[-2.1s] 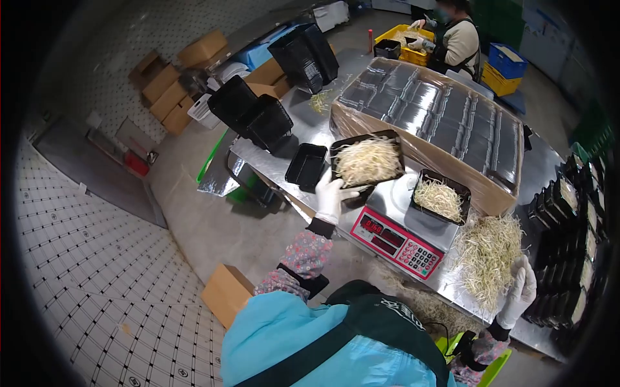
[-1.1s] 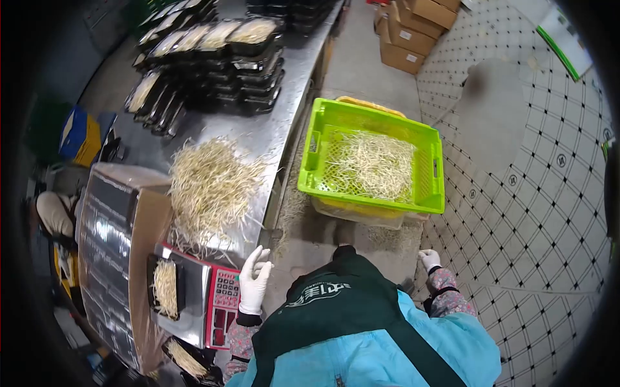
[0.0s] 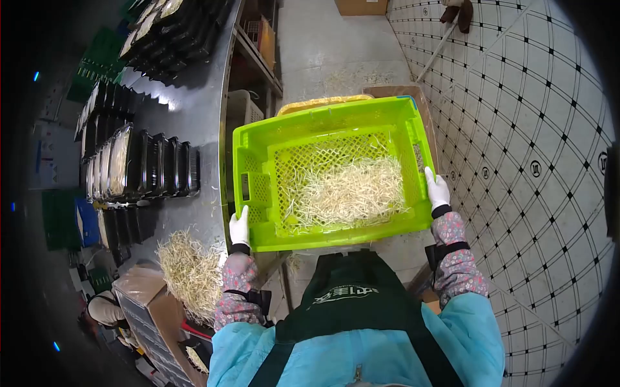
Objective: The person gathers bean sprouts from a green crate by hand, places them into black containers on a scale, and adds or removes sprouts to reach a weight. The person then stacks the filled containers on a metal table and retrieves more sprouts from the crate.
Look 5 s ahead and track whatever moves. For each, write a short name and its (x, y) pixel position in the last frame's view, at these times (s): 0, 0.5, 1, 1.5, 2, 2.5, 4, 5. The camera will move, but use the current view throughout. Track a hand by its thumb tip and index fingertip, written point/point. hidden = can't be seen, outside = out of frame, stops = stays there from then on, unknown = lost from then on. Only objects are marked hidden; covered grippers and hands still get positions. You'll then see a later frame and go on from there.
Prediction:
green perforated plastic crate: (334, 175) (305, 220) stops
handful of bean sprouts: (349, 193) (343, 200) (348, 193) (347, 191) (348, 193) (341, 196) hidden (191, 274)
left hand: (247, 209)/(248, 212) (307, 215)/(285, 191) (336, 215)/(338, 213) (339, 210)/(340, 172) (326, 206)/(332, 195) (328, 208)/(318, 198) outside outside
right hand: (426, 174)/(427, 183) (379, 198)/(386, 175) (340, 217)/(343, 204) (354, 190)/(363, 158) (368, 188)/(365, 178) (346, 194)/(357, 165) (282, 230)/(282, 223) (186, 300)/(184, 288)

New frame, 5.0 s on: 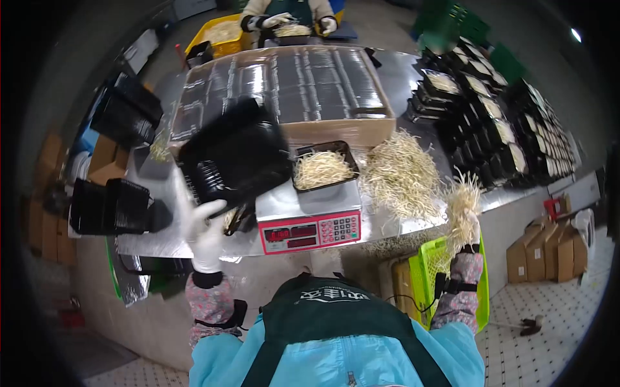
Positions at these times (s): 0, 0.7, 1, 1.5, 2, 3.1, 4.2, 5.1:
black plastic tray: (235, 157) (421, 217) (420, 223) (411, 228) (406, 228) (451, 258) (442, 240) (183, 252)
handful of bean sprouts: (463, 210) (417, 217) (415, 224) (406, 229) (402, 228) (447, 256) (440, 240) (185, 250)
left hand: (223, 211)/(221, 205) (400, 235)/(399, 231) (402, 242)/(401, 237) (388, 248)/(390, 243) (383, 251)/(386, 246) (434, 267)/(438, 263) (429, 255)/(429, 253) (194, 274)/(191, 276)
right hand: (468, 213)/(458, 203) (444, 226)/(441, 202) (436, 229)/(435, 215) (431, 229)/(431, 223) (457, 231)/(459, 228) (466, 263)/(468, 261) (450, 256)/(462, 235) (331, 258)/(316, 242)

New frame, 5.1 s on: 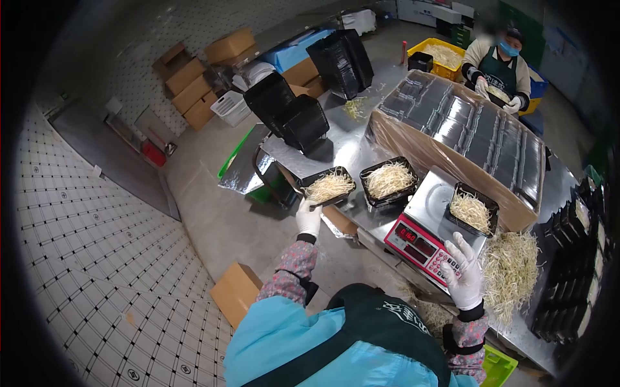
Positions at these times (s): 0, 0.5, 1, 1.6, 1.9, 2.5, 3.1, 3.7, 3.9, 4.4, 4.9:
black plastic tray: (326, 187) (343, 172) (343, 183) stops
green perforated plastic crate: (492, 369) (492, 369) (492, 369) outside outside (489, 373) stops
handful of bean sprouts: (328, 187) (346, 171) (343, 176) (339, 182) stops
loose heap of bean sprouts: (510, 271) (510, 271) (510, 271) (510, 271) (512, 274) (517, 267) (507, 359) (521, 347) stops
left hand: (321, 206)/(317, 205) (346, 179)/(335, 158) (362, 176)/(362, 171) (476, 321)/(488, 301) (480, 308)/(490, 272) (510, 277)/(515, 238) (491, 353)/(496, 351) (528, 288)/(537, 270) (539, 257)/(542, 237) (517, 339)/(522, 335) (512, 238)/(505, 224)
right hand: (446, 267)/(450, 245) (447, 293)/(454, 280) (458, 365)/(465, 359) outside outside (533, 243)/(540, 238) (483, 377)/(491, 369) (536, 280)/(545, 275) (547, 272)/(554, 268) (513, 345)/(517, 338) (487, 379)/(492, 375)

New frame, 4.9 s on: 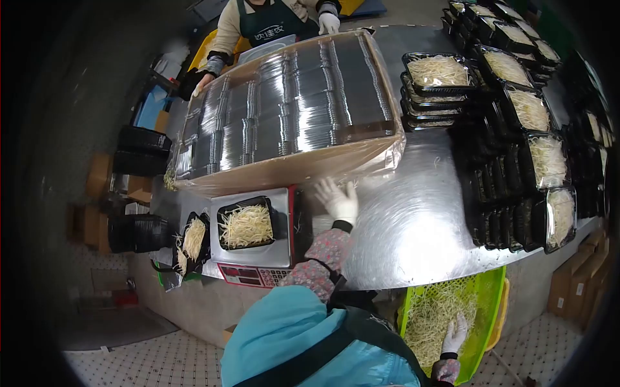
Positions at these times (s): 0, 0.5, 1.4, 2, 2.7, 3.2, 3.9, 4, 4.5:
green perforated plastic crate: (449, 322) (447, 323) (452, 327) (443, 325) (443, 324) (443, 324) (430, 349) (426, 363) (448, 371)
loose heap of bean sprouts: (434, 319) (434, 319) (455, 331) (438, 329) (438, 329) (438, 329) (428, 354) (424, 368) (446, 373)
left hand: (349, 184)/(328, 177) (439, 174)/(429, 149) (498, 295)/(515, 281) (367, 241)/(358, 225) (326, 218)/(298, 215) (428, 362)/(442, 357) (434, 303)/(435, 292) (434, 319)/(431, 314) (459, 335)/(450, 335)
right hand: (452, 325)/(458, 317) (454, 350)/(460, 343) outside/(413, 386) (411, 383)/(415, 379) outside outside outside outside outside

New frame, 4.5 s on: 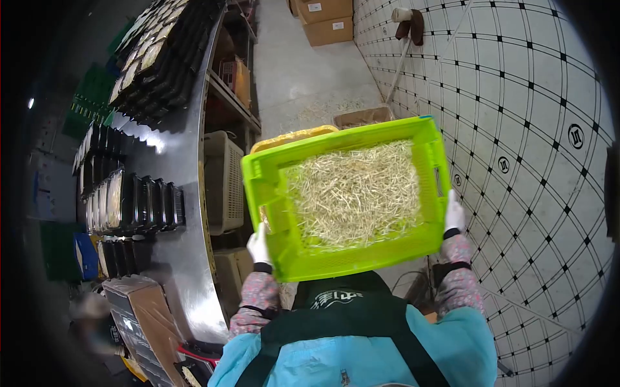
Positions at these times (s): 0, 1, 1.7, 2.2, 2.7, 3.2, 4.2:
green perforated plastic crate: (349, 197) (317, 203) (356, 194) (352, 198) (348, 200) (325, 209) (308, 206)
loose heap of bean sprouts: (356, 195) (330, 203) (343, 203) (351, 200) (348, 193) (342, 217) (316, 208)
left hand: (261, 226)/(265, 235) (217, 222)/(235, 223) (260, 215)/(270, 222) (258, 223)/(268, 230) (239, 232)/(256, 235) (222, 223)/(236, 226) (201, 228)/(220, 228)
right hand: (450, 193)/(445, 207) (422, 191)/(416, 204) (466, 174)/(453, 186) (465, 174)/(455, 188) (472, 202)/(457, 209) (433, 194)/(427, 207) (432, 202)/(419, 211)

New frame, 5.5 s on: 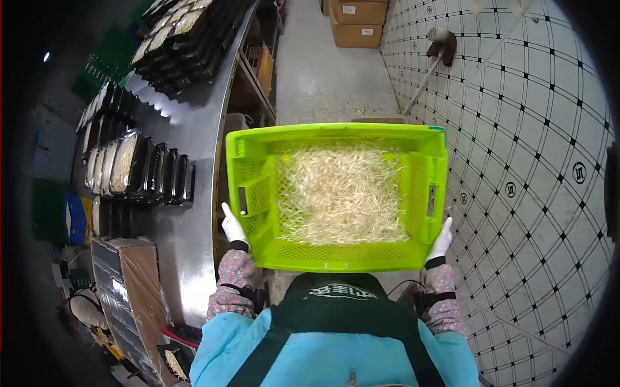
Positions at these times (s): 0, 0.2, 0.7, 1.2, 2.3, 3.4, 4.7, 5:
green perforated plastic crate: (337, 196) (365, 191) (362, 185) (347, 198) (351, 198) (313, 211) stops
loose heap of bean sprouts: (343, 195) (351, 196) (355, 197) (351, 201) (333, 210) (326, 205) (311, 187) (310, 207)
left hand: (225, 203)/(245, 205) (265, 204)/(275, 211) (274, 203)/(278, 207) (252, 213)/(258, 219) (257, 218)/(266, 224) (280, 236)/(261, 225) (306, 201)/(313, 201) (308, 236)/(295, 230)
right hand: (453, 217)/(439, 221) (478, 204)/(459, 208) (471, 156)/(461, 168) (453, 189)/(448, 200) (461, 174)/(455, 187) (363, 211)/(368, 195) (309, 198)/(316, 190) (314, 207)/(319, 187)

